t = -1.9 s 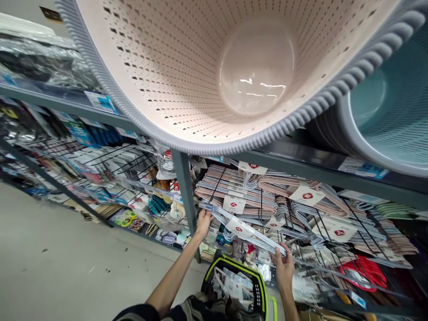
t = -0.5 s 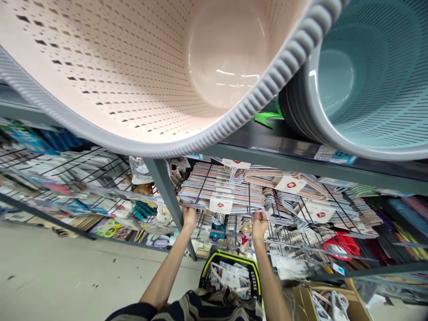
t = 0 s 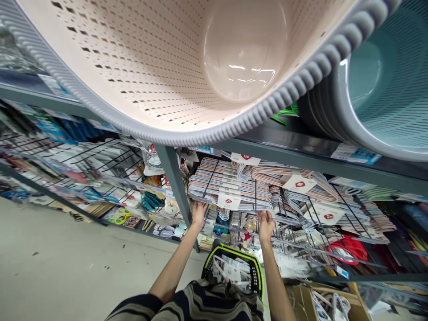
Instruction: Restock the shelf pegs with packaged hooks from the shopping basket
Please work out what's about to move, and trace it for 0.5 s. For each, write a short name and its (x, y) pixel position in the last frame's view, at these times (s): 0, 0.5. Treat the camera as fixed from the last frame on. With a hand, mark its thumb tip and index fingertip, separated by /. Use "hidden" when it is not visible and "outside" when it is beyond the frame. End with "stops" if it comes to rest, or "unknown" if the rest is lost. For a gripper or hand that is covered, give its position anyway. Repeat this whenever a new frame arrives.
left hand: (203, 199)/(203, 198) (199, 207)/(198, 209)
right hand: (265, 211)/(264, 211) (218, 214)/(217, 208)

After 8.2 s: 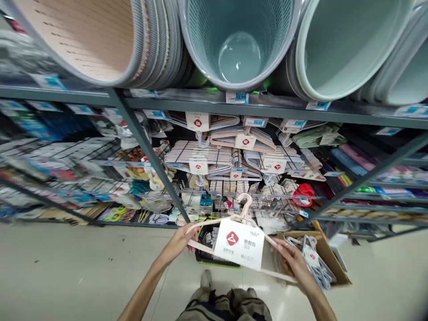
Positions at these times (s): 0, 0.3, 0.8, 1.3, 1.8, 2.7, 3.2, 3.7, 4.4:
pack of pink hangers: (239, 244) (278, 265) (294, 270) (284, 254) (331, 241) (292, 213) (291, 218) (282, 211) (280, 187)
left hand: (200, 228)/(201, 231) (236, 255)/(231, 263) (255, 247)/(246, 255) (252, 231)/(248, 240) (293, 219)/(288, 216) (262, 197)/(260, 205) (330, 236)/(327, 217) (258, 205)/(259, 207) (257, 184)/(257, 186)
right hand: (277, 247)/(270, 240) (314, 263)/(302, 252) (340, 273)/(328, 262) (323, 261)/(317, 259) (363, 255)/(354, 250) (314, 221)/(308, 219) (311, 215)/(305, 222) (324, 216)/(314, 216) (310, 181)/(305, 187)

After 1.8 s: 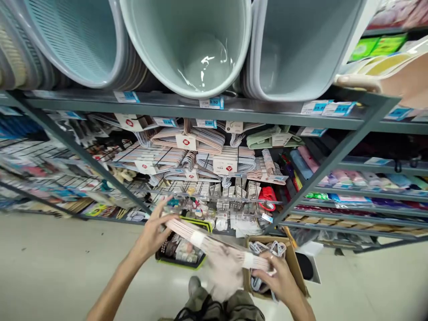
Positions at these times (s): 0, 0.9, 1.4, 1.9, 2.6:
pack of pink hangers: (219, 251) (206, 218) (187, 223) (195, 215) (218, 190)
left hand: (177, 224)/(179, 221) (167, 199)/(166, 208) (209, 246)/(219, 225) (180, 207)/(185, 209) (196, 186)/(198, 188)
right hand: (253, 270)/(255, 264) (235, 228)/(231, 225) (208, 222)/(201, 229) (222, 223)/(217, 223) (247, 185)/(247, 190)

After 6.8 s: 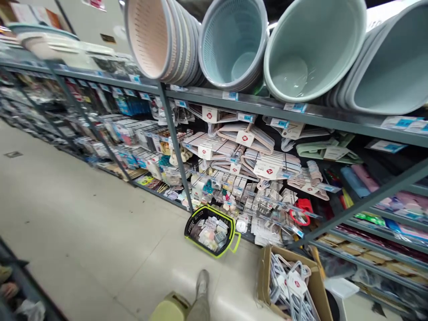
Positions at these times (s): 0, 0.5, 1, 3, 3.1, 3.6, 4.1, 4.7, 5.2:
pack of small light-blue hangers: (215, 226) (215, 226) (215, 226) (215, 226) (215, 226) (215, 225) (213, 223) (207, 217) (211, 225)

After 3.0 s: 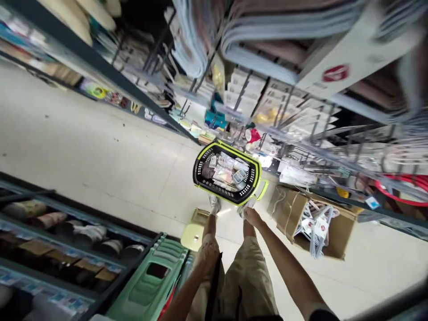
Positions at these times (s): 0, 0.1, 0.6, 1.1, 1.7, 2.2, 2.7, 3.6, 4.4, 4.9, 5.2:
pack of small light-blue hangers: (235, 168) (235, 168) (232, 166) (239, 211) outside outside outside outside outside outside outside
right hand: (243, 212)/(244, 213) (239, 199)/(240, 196) (237, 171)/(239, 167) (256, 218)/(257, 220) outside outside unknown

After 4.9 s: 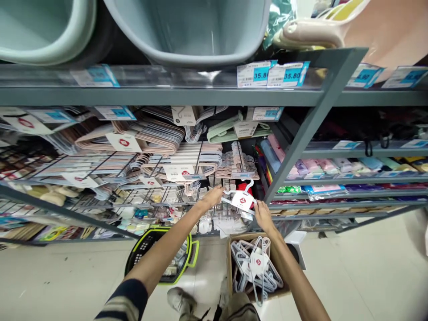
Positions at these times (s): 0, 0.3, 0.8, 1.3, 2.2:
pack of small light-blue hangers: (241, 202) (240, 191) (237, 186) (239, 178) (244, 179)
left hand: (223, 194)/(227, 193) (219, 185)/(227, 180) (215, 188)/(220, 182) unknown
right hand: (256, 204)/(254, 202) (254, 196)/(253, 192) (250, 187)/(248, 181) (253, 183)/(252, 176) (255, 178)/(254, 180)

